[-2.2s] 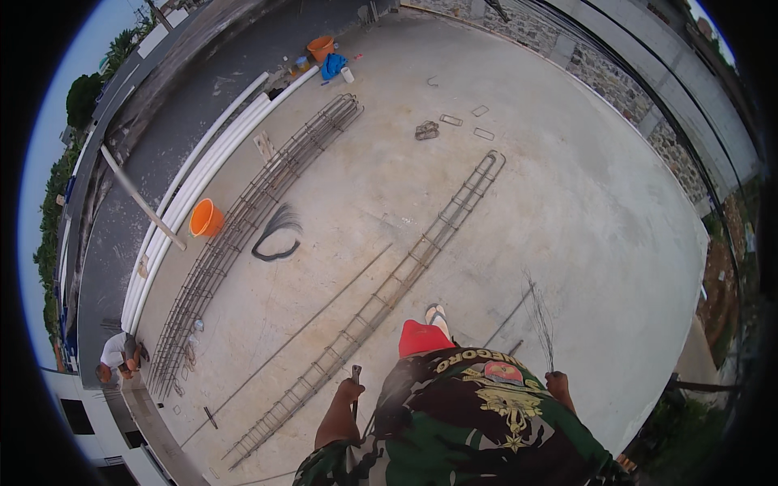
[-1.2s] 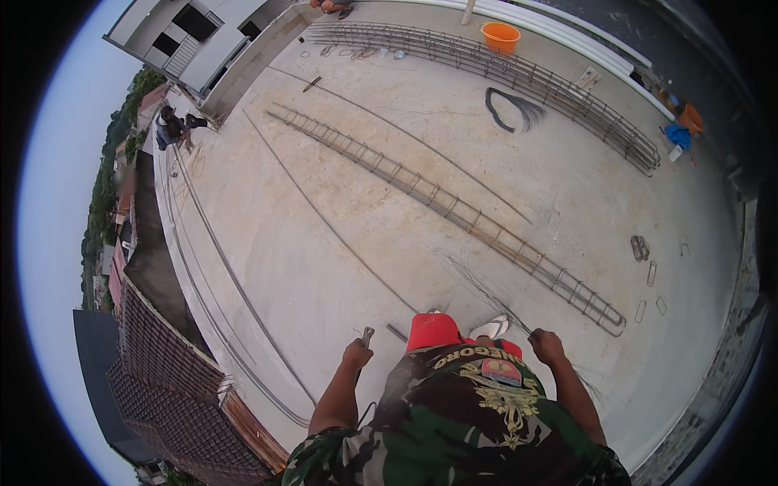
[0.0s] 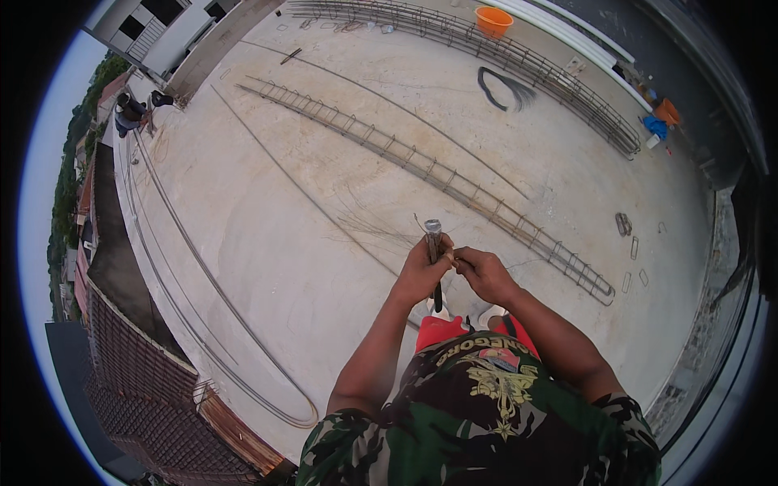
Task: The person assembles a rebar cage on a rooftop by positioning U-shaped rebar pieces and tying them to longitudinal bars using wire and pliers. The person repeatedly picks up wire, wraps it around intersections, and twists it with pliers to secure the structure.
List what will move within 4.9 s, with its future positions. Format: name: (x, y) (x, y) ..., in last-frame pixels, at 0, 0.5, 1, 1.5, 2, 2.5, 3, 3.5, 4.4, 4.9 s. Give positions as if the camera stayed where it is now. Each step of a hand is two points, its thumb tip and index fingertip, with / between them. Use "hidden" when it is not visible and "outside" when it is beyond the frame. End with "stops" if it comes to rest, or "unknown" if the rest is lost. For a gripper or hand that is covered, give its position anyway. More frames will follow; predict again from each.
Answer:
black and orange pincer pliers: (434, 259) (479, 297) (579, 326) (628, 313) (642, 304) (648, 319) (614, 308) (569, 309) stops
single thin tie wire: (451, 253) (533, 311) (593, 341) (632, 336) (645, 328) (649, 340) (617, 326) (606, 312) (609, 304) (609, 310)
long rebar cage with hooked ends: (440, 177) (440, 177) (440, 177) (440, 177) (440, 177) (440, 177) (440, 177) (440, 177) (572, 263) (572, 266)
left hand: (447, 257)/(451, 245) (494, 293)/(489, 284) (580, 333)/(576, 328) (629, 317)/(624, 313) (640, 309)/(635, 304) (646, 327)/(640, 328) (614, 314)/(610, 316) (568, 315)/(564, 311) (587, 289)/(589, 284) (590, 295)/(587, 292)
right hand: (456, 268)/(452, 257) (540, 316)/(535, 312) (602, 350)/(596, 345) (635, 342)/(629, 340) (652, 332)/(645, 332) (656, 343)/(651, 342) (620, 329)/(616, 328) (605, 308)/(601, 310) (607, 301)/(603, 301) (608, 307)/(605, 308)

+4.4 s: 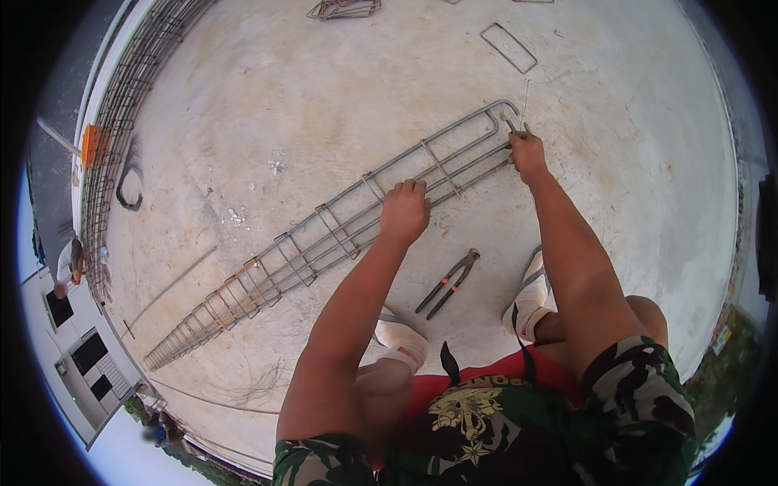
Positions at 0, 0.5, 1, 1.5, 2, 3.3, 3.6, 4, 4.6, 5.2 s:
single thin tie wire: (524, 131) (540, 142) (545, 137) (534, 144) (536, 151) (532, 154) (532, 152) (535, 152) (544, 168) (485, 206)
long rebar cage with hooked ends: (328, 234) (338, 231) (338, 230) (339, 227) (339, 229) (344, 232) (344, 230) (348, 228) (347, 230) (337, 229)
left hand: (426, 202)/(420, 187) (452, 196)/(445, 191) (463, 197)/(450, 195) (452, 201)/(438, 200) (463, 201)/(435, 174) (452, 200)/(448, 189) (453, 200)/(451, 188) (451, 198)/(449, 188) (448, 200)/(445, 192) (459, 199)/(456, 181)
right hand: (510, 136)/(507, 139) (528, 142)/(526, 149) (533, 137)/(531, 146) (524, 147)/(520, 155) (527, 146)/(525, 154) (525, 144)/(524, 157) (526, 143)/(526, 157) (533, 144)/(527, 154) (543, 161)/(538, 163) (483, 210)/(477, 198)

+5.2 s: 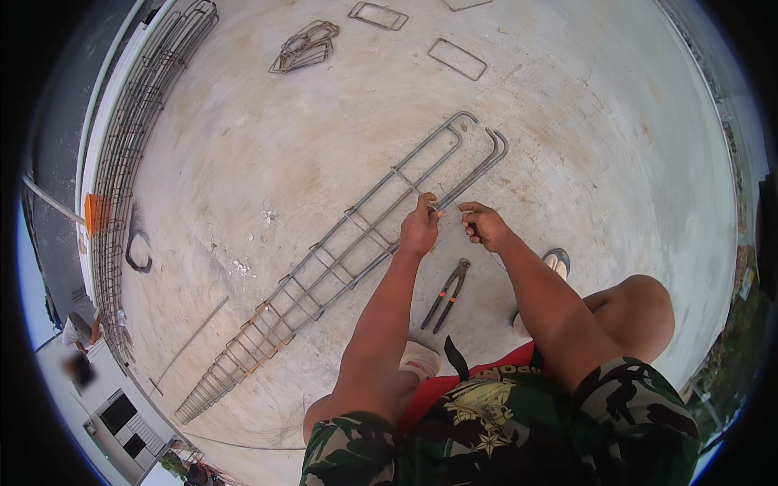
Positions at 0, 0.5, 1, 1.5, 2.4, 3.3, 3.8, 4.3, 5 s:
single thin tie wire: (466, 215) (445, 216) (444, 215) (440, 213) (437, 212) (439, 209) (431, 212) (438, 215) (446, 212)
left hand: (438, 214)/(433, 198) (436, 214)/(433, 205) (438, 212)/(436, 207) (433, 210)/(438, 209) (436, 219)/(427, 212) (427, 201)/(428, 205) (419, 203)/(419, 202) (427, 208)/(430, 211) (443, 209)/(441, 216)
right hand: (464, 220)/(458, 210) (440, 214)/(442, 216) (442, 219)/(441, 214) (441, 214)/(443, 215) (439, 213)/(443, 216) (440, 214)/(445, 215) (435, 216)/(440, 218) (435, 220)/(446, 220) (446, 214)/(451, 213)

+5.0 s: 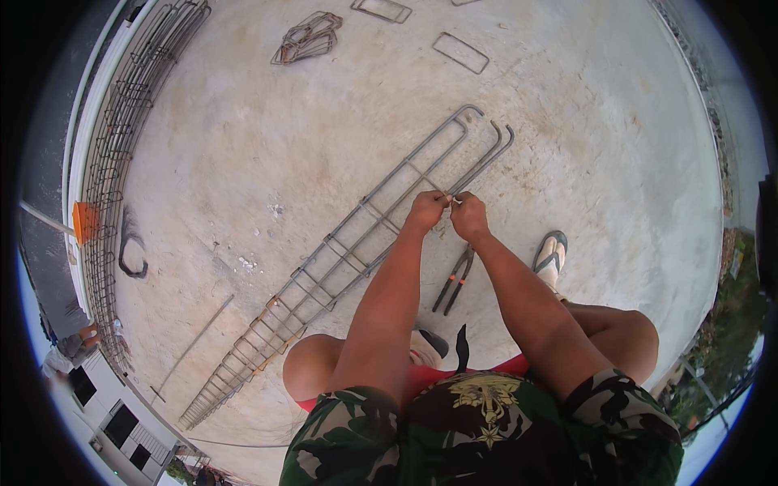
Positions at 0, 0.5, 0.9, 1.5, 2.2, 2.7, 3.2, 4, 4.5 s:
black and orange pincer pliers: (456, 277) (456, 277) (456, 277) (468, 285) (495, 210) (493, 219) (489, 221) (496, 238) (495, 231)
single thin tie wire: (453, 200) (465, 191) (477, 219) (470, 224) (486, 240) (485, 242) (482, 244) hidden hidden
left hand: (451, 198)/(449, 204) (456, 200)/(451, 205) (454, 200)/(449, 203) (445, 215)/(445, 221) (469, 227)/(472, 212) (469, 227)/(473, 212) (469, 227)/(470, 213) (482, 227)/(486, 215) (494, 228)/(497, 218)
right hand: (454, 202)/(458, 201) (468, 196)/(470, 198) (453, 244)/(459, 231) (458, 290)/(471, 287) (510, 231)/(505, 203) (501, 242)/(502, 212) (500, 237)/(503, 215) (489, 229)/(490, 246) (497, 245)/(498, 253)

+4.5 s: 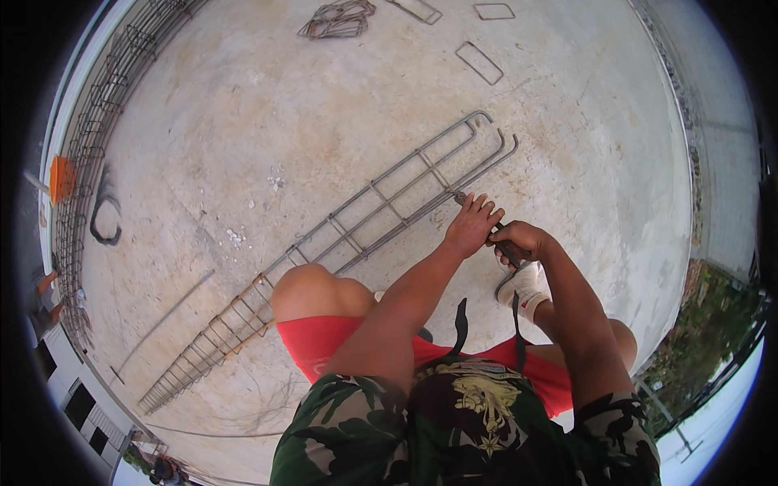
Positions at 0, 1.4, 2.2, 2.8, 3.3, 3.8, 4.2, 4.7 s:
black and orange pincer pliers: (492, 226) (495, 223) (498, 226) (484, 236) (485, 233) (470, 222) (467, 214) (467, 221)
single thin tie wire: hidden hidden hidden hidden (554, 240) (519, 244) (522, 239) (535, 202)
left hand: (491, 224)/(495, 215) (491, 225)/(498, 211) (483, 214)/(492, 198) (484, 217)/(487, 224) (476, 235)/(483, 224) (463, 218)/(465, 205) (460, 207)/(459, 196) (460, 189)/(431, 182)
right hand: (494, 239)/(494, 246) (500, 237)/(503, 243) (499, 232)/(511, 233) (494, 260)/(505, 255) (533, 240)/(531, 238) (518, 246)/(510, 248) (524, 246)/(523, 253) (543, 204)/(538, 205)

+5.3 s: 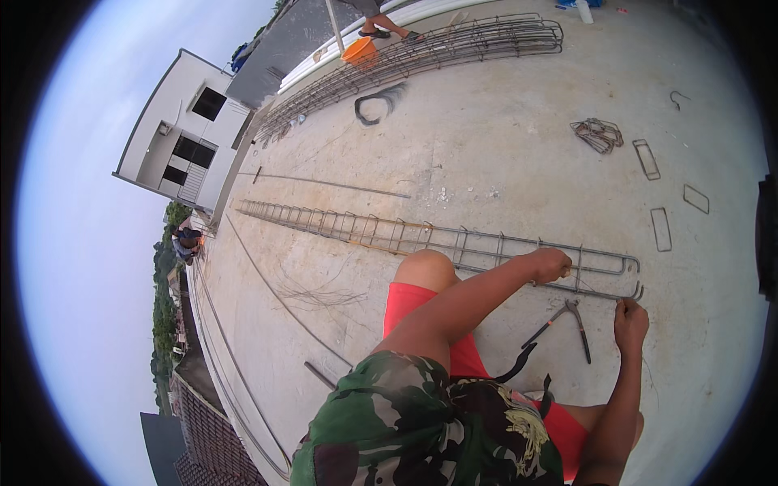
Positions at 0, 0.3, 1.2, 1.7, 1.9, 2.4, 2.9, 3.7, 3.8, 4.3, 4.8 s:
single thin tie wire: (620, 299) (607, 299) (628, 275) (649, 281) (653, 290) (642, 346) (632, 332) (610, 347) (598, 338) (593, 284) (580, 256)
long rebar cage with hooked ends: (459, 248) (459, 248) (459, 248) (459, 248) (459, 248) (482, 258) (491, 257) stops
left hand: (566, 273)/(560, 273) (554, 255)/(550, 253) (600, 271)/(594, 268) (588, 224)/(582, 205) (556, 226)/(553, 218) (552, 275)/(553, 268) (561, 262)/(558, 264) (575, 250)/(572, 252) (575, 250)/(570, 252) (574, 252)/(571, 254) (576, 252)/(578, 251)
right hand: (619, 300)/(619, 304) (612, 300)/(607, 311) (625, 296)/(629, 285) (649, 285)/(646, 281) (655, 295)/(653, 295) (642, 348)/(640, 353) (631, 333)/(631, 336) (606, 343)/(606, 345) (596, 336)/(596, 336) (591, 284)/(589, 285) (581, 260)/(579, 259)

